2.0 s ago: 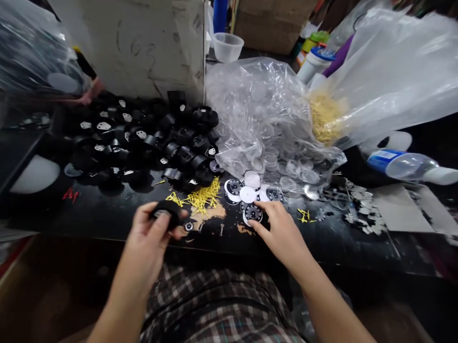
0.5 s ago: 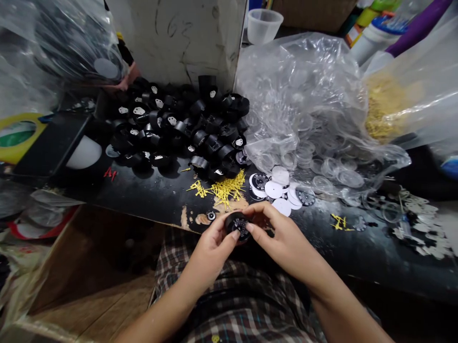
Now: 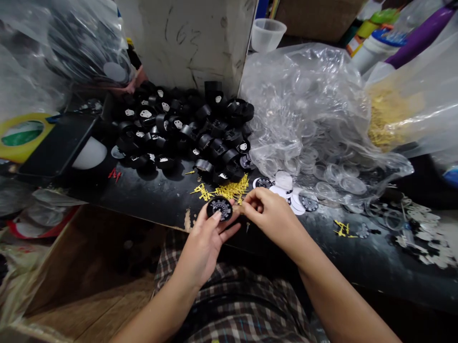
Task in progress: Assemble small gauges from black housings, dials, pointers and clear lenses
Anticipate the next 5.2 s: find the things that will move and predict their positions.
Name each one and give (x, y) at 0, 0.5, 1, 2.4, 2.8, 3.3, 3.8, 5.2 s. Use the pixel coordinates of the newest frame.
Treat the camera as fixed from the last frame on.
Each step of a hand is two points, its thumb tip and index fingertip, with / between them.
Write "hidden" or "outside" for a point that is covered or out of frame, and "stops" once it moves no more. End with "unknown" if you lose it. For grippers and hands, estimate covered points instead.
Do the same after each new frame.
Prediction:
black round gauge housing: (219, 210) (224, 206) (242, 211) (246, 213) (251, 214) (250, 215) (259, 218) hidden
black round gauge housing: (205, 167) (205, 167) (205, 167) (205, 167) (205, 167) (205, 167) (205, 167) (207, 194)
black printed dial disc: (220, 210) (225, 205) (243, 210) hidden (252, 214) (253, 215) (261, 218) hidden
yellow pointer needle: (240, 204) (240, 216) (242, 218) hidden (253, 215) (253, 215) (261, 221) hidden
clear round plastic lens: hidden hidden hidden hidden (326, 186) (295, 198) (264, 218) hidden
left hand: (221, 211)/(225, 202) (229, 209)/(226, 193) (245, 217)/(247, 207) (241, 219)/(236, 206) (246, 217)/(245, 202) (244, 216)/(247, 203) (266, 224)/(267, 203) (203, 192)/(201, 182)
right hand: (244, 203)/(244, 208) (249, 216)/(249, 223) (251, 218)/(252, 228) (260, 217)/(257, 221) (327, 187)/(328, 175) (313, 197)/(298, 187) (272, 212)/(261, 206) (279, 202)/(281, 189)

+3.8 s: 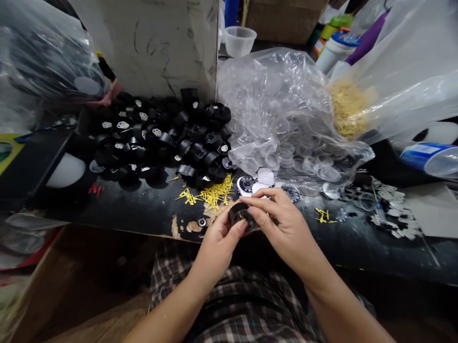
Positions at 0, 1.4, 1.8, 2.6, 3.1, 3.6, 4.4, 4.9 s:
black round gauge housing: (187, 172) (189, 199) (211, 221) (228, 210) (236, 219) (213, 226) (201, 210) (220, 213)
black printed dial disc: hidden (261, 191) (265, 191) (240, 215) (239, 222) (213, 226) (201, 210) (220, 212)
left hand: (247, 221)/(248, 201) (184, 198)/(183, 188) (196, 213)/(214, 210) (217, 209)/(223, 196) (235, 224)/(236, 206) (218, 229)/(217, 215) (203, 210)/(204, 197) (223, 219)/(224, 210)
right hand: (251, 209)/(241, 205) (262, 199)/(264, 186) (270, 189)/(269, 186) (245, 208)/(240, 207) (242, 212)/(246, 211) (235, 211)/(231, 211) (227, 215)/(228, 220) (229, 216)/(229, 224)

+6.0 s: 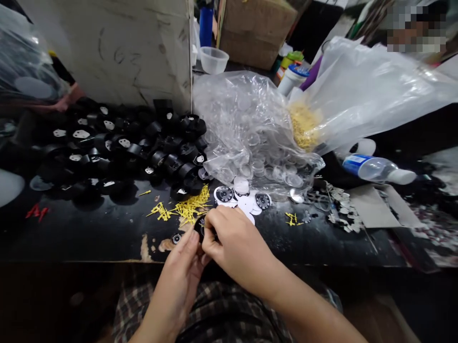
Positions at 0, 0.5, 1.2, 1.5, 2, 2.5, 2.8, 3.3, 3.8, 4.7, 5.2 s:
black round gauge housing: (203, 229) (208, 227) (205, 225) (205, 226) (206, 232) (188, 259) hidden hidden hidden hidden hidden
black round gauge housing: (180, 193) (180, 193) (180, 193) (180, 193) (180, 193) (180, 193) (180, 193) (150, 200) (192, 230) (201, 228) (202, 226)
clear round plastic lens: hidden (248, 173) (218, 218) (218, 218) (208, 231) hidden hidden hidden hidden hidden hidden
left hand: (198, 232)/(204, 226) (202, 229)/(207, 216) (196, 226)/(208, 219) (196, 225)/(208, 220) (209, 231)/(210, 212) (184, 266)/(188, 244) (125, 269)/(117, 243) (163, 208)/(146, 182) (195, 243)/(182, 215) (187, 220)/(207, 216) (189, 222)/(203, 213)
right hand: (210, 229)/(206, 235) (247, 176)/(245, 167) (227, 212)/(218, 202) (228, 212)/(218, 203) (214, 226)/(203, 215) (198, 226)/(199, 240) (189, 237)/(188, 246) (201, 236)/(197, 242) (203, 232)/(206, 235) (235, 218)/(234, 218) (232, 216)/(233, 218)

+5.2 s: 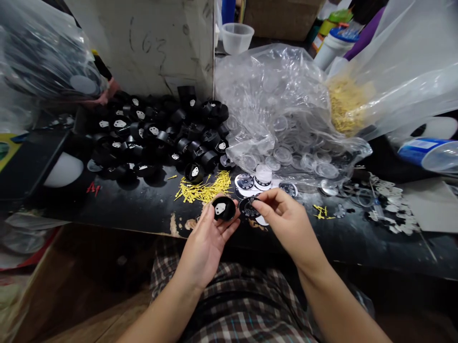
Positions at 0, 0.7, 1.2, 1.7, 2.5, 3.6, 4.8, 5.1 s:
black round gauge housing: (223, 209) (235, 215) (232, 228) (194, 217) (192, 207) (218, 218) (228, 209) (227, 207)
black printed dial disc: (250, 207) (239, 218) (234, 228) (197, 217) (194, 205) hidden (231, 208) (227, 208)
clear round plastic lens: hidden hidden hidden hidden hidden hidden (268, 164) (258, 183)
left hand: (211, 204)/(224, 196) (232, 216)/(235, 200) (236, 231)/(236, 216) (200, 217)/(201, 207) (204, 208)/(203, 195) (222, 226)/(223, 210) (227, 215)/(227, 199) (222, 208)/(228, 200)
right hand: (253, 201)/(254, 204) (242, 209)/(245, 210) (240, 223)/(242, 217) (223, 200)/(224, 205) (228, 212)/(228, 217) (228, 223)/(235, 235) (265, 166)/(270, 156) (252, 190)/(257, 166)

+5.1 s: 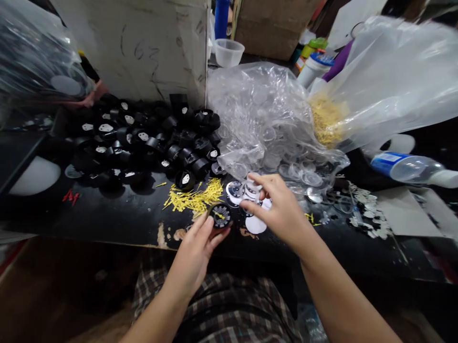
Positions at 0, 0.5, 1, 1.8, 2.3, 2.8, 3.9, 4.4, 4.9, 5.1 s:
black round gauge housing: (220, 216) (225, 223) (222, 228) (116, 281) hidden hidden hidden hidden hidden hidden
black round gauge housing: (185, 180) (185, 180) (185, 180) (185, 180) (181, 180) (197, 233) (224, 226) (217, 237) (193, 230) (187, 224)
black printed dial disc: (220, 216) (226, 222) (222, 228) hidden hidden hidden hidden hidden hidden hidden
black printed dial disc: (250, 206) (250, 206) (250, 206) (250, 206) (250, 206) (255, 205) (227, 226) (210, 228) (192, 229) (186, 224)
yellow pointer needle: (220, 215) (225, 221) (222, 228) hidden hidden hidden hidden hidden hidden hidden
clear round plastic lens: (250, 191) (227, 222) (223, 227) hidden hidden hidden hidden hidden hidden hidden
left hand: (215, 216)/(221, 208) (211, 218)/(223, 216) (223, 229)/(227, 210) (136, 275)/(133, 251) (190, 187)/(176, 165) (209, 234)/(200, 215) (228, 232)/(229, 213) (212, 245)/(219, 218) (195, 230)/(198, 218) (192, 224)/(195, 215)
right hand: (245, 198)/(250, 174) (219, 236)/(220, 202) (227, 230)/(220, 211) (223, 219)/(217, 223) (227, 234)/(224, 241) (250, 207)/(251, 199) (231, 221)/(237, 219) (248, 225)/(241, 236) (223, 199)/(222, 202) (222, 205)/(223, 209)

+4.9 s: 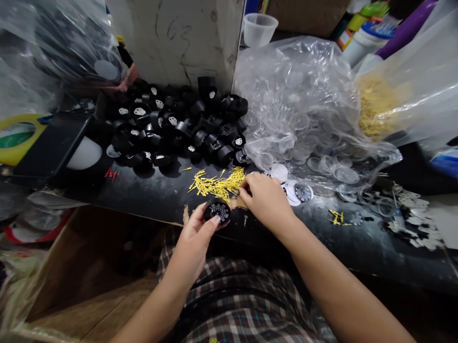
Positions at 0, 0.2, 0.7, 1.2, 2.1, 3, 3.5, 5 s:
black round gauge housing: (217, 213) (210, 208) (217, 200) (235, 201) (236, 206) (244, 200) stops
black printed dial disc: (218, 212) (211, 207) (218, 200) (235, 199) (237, 204) (247, 200) (245, 201) (243, 200)
yellow pointer needle: hidden (240, 194) (239, 197) (236, 205) (238, 209) (244, 203) (241, 203) (240, 199)
clear round plastic lens: hidden hidden hidden hidden hidden hidden (296, 159) (245, 202)
left hand: (220, 213)/(222, 203) (216, 208)/(218, 200) (223, 200)/(226, 192) (235, 203)/(232, 188) (241, 213)/(241, 199) (243, 203)/(242, 191) (238, 203)/(240, 193) (233, 199)/(241, 196)
right hand: (244, 188)/(243, 191) (243, 193)/(244, 198) (244, 198)/(244, 198) (245, 206)/(244, 212) (247, 215)/(249, 221) (289, 157)/(286, 151) (291, 156)/(290, 149) (254, 202)/(250, 190)

